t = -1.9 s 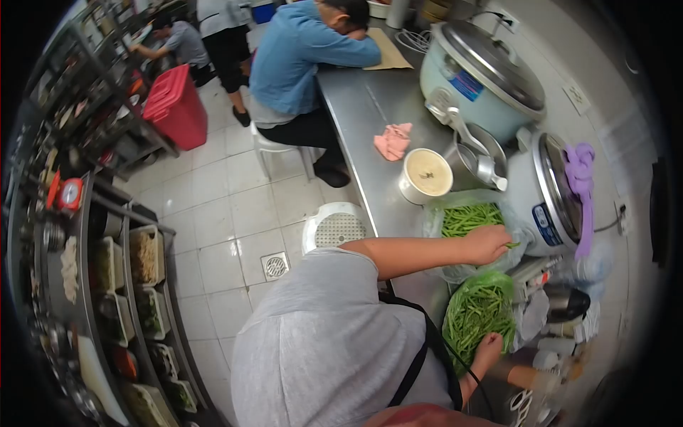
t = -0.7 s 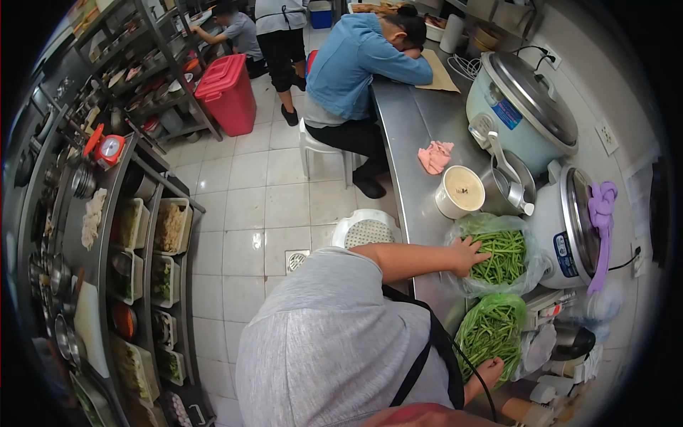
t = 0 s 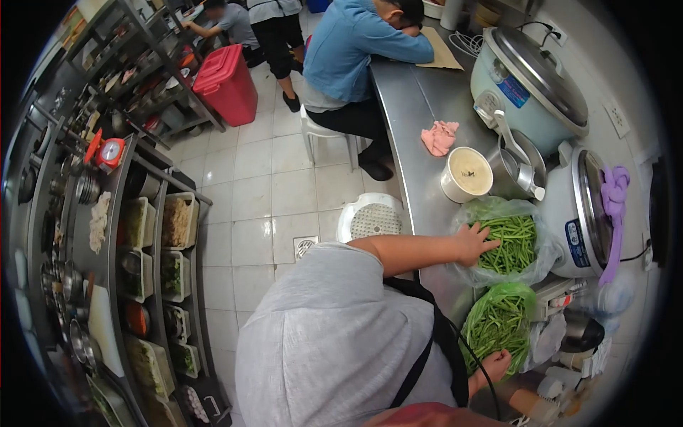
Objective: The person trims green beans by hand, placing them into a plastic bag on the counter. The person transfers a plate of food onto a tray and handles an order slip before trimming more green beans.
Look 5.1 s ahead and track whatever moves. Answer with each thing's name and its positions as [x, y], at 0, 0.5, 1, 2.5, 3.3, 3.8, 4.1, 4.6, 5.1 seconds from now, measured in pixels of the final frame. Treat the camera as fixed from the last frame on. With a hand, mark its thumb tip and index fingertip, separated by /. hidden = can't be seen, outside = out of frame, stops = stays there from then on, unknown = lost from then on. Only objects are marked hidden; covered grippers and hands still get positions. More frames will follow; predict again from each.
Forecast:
left hand: [474, 263]/[498, 241] [487, 268]/[505, 248] [477, 235]/[481, 202] [508, 242]/[515, 236] [513, 266]/[506, 263] [496, 274]/[499, 265] [474, 274]/[476, 269] [475, 272]/[475, 270] [460, 271]/[462, 271]

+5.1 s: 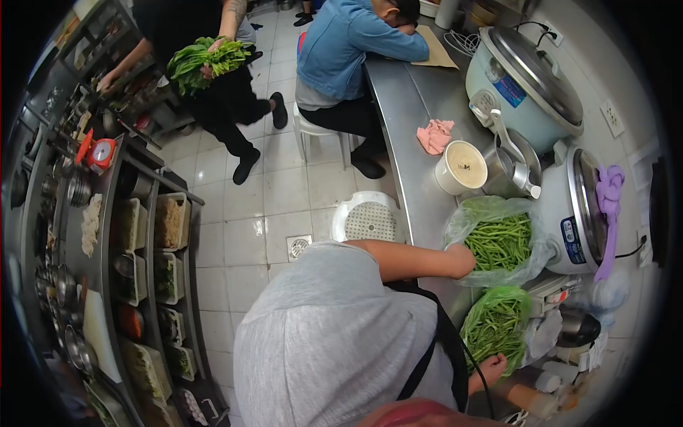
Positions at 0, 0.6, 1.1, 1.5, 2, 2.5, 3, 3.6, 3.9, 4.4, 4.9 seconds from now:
small bunch of green beans: hidden hidden hidden hidden hidden hidden hidden [510, 357] [511, 356] [511, 353] [523, 335]
left hand: [457, 269]/[458, 269] [453, 285]/[457, 263] [454, 266]/[458, 260] [469, 260]/[479, 246] [465, 254]/[469, 245] [493, 272]/[496, 258] [509, 310]/[516, 304] [501, 352]/[500, 352] [502, 353]/[502, 353] [508, 349]/[506, 348] [528, 334]/[527, 339]
right hand: [499, 358]/[500, 356] [498, 359]/[500, 356] [498, 359]/[500, 357] [498, 359]/[500, 357] [498, 360]/[501, 357] [497, 365]/[507, 358] [499, 365]/[502, 361] [519, 361]/[523, 357] [518, 362]/[523, 358] [515, 362]/[516, 360] [504, 348]/[499, 346]

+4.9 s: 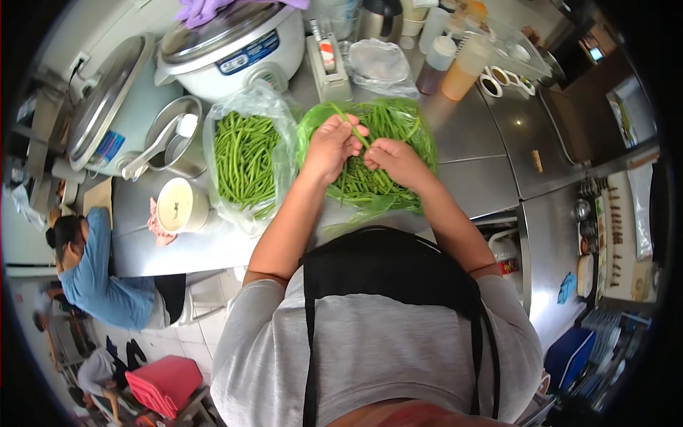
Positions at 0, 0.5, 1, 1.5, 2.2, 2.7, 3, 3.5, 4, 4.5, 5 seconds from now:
small bunch of green beans: [351, 126] [340, 170] [340, 153] [340, 129] [328, 128] [364, 135] [356, 136] [363, 136] [355, 126] [383, 139] [352, 119]
left hand: [348, 122]/[356, 122] [345, 178]/[333, 177] [345, 158]/[337, 153] [351, 137]/[352, 141] [340, 138]/[342, 137] [378, 142]/[383, 136] [370, 137]/[372, 139] [376, 143]/[377, 147] [370, 134]/[372, 136] [392, 147]/[393, 143] [362, 123]/[369, 133]
right hand: [369, 152]/[366, 159] [367, 159]/[364, 148] [366, 154]/[370, 149] [367, 158]/[368, 164] [405, 169]/[399, 165] [382, 152]/[376, 157] [391, 144]/[387, 147] [398, 131]/[399, 129] [403, 170]/[413, 176] [410, 138]/[418, 144] [387, 151]/[391, 155]

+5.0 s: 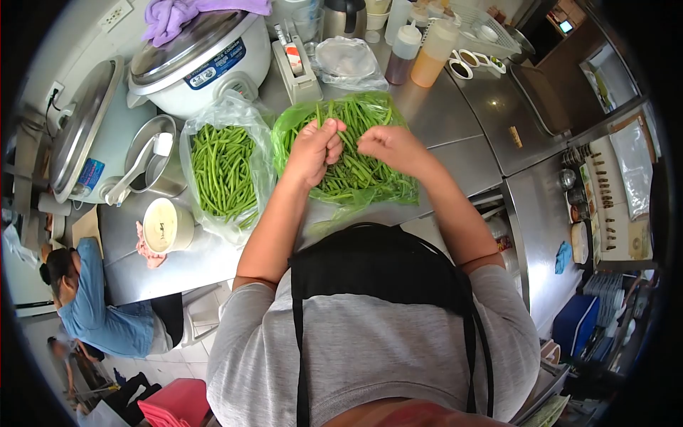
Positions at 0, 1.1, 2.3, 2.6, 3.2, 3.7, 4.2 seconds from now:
small bunch of green beans: [322, 116] [354, 136] [336, 134] [264, 138] hidden hidden hidden
left hand: [332, 119]/[341, 128] [366, 144]/[368, 142] [339, 144]/[328, 142] [271, 143]/[265, 135] [262, 180]/[249, 183] [234, 163]/[217, 156] [182, 174]/[171, 163]
right hand: [361, 144]/[366, 148] [365, 137]/[364, 134] [362, 132]/[364, 134] [380, 118]/[377, 120] [372, 141]/[367, 132] [385, 141]/[382, 132] [369, 122]/[372, 122]

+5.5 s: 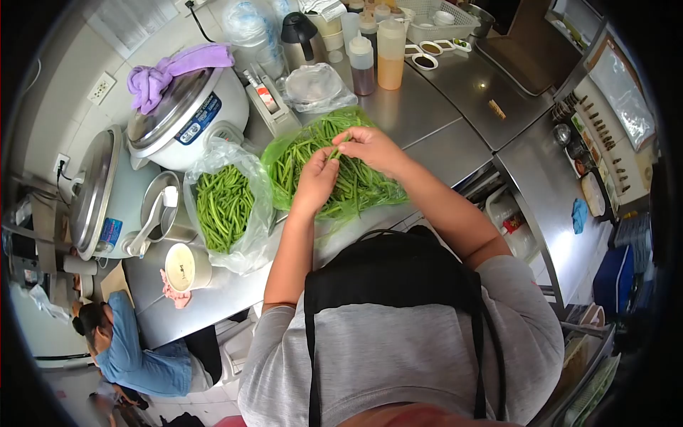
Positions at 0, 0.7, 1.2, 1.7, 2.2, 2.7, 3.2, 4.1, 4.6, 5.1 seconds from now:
small bunch of green beans: [335, 153] [386, 159] [370, 187] [309, 159] [287, 152] [288, 135] [294, 134] [302, 139] [296, 129] [318, 149]
left hand: [338, 160]/[341, 154] [384, 168]/[382, 172] [367, 187]/[373, 191] [306, 161]/[308, 169] [284, 136]/[291, 139] [285, 130]/[290, 129] [285, 126]/[290, 124] [311, 137]/[319, 133] [305, 131]/[312, 127] [324, 152]/[332, 154]
right hand: [339, 147]/[335, 146] [399, 152]/[399, 149] [380, 148]/[375, 151] [332, 159]/[327, 154] [321, 142]/[320, 136] [327, 141]/[329, 142] [320, 138]/[322, 139] [343, 151]/[341, 153] [334, 154]/[335, 158] [338, 130]/[338, 129]

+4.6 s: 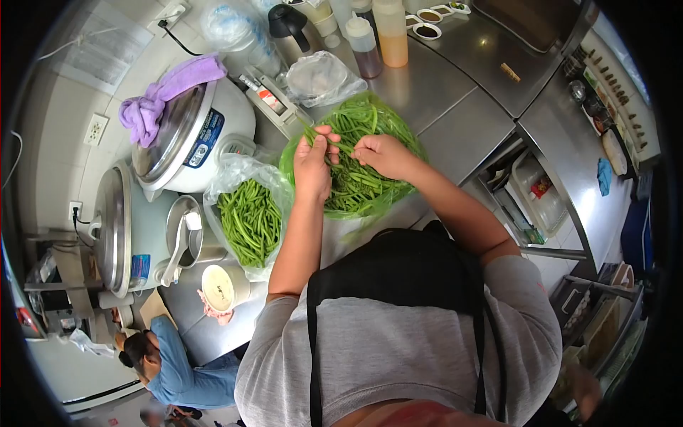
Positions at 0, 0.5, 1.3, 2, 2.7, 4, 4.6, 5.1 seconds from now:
small bunch of green beans: [311, 135] [338, 150] hidden hidden hidden hidden hidden hidden
left hand: [321, 134]/[327, 129] [346, 153]/[354, 153] [246, 201]/[242, 194] [247, 210]/[235, 210] [242, 201]/[234, 202] [231, 150]/[240, 159] [227, 160]/[214, 159] [384, 160]/[374, 156]
right hand: [356, 153]/[357, 155] [356, 128]/[356, 126] [467, 191]/[448, 173] unknown

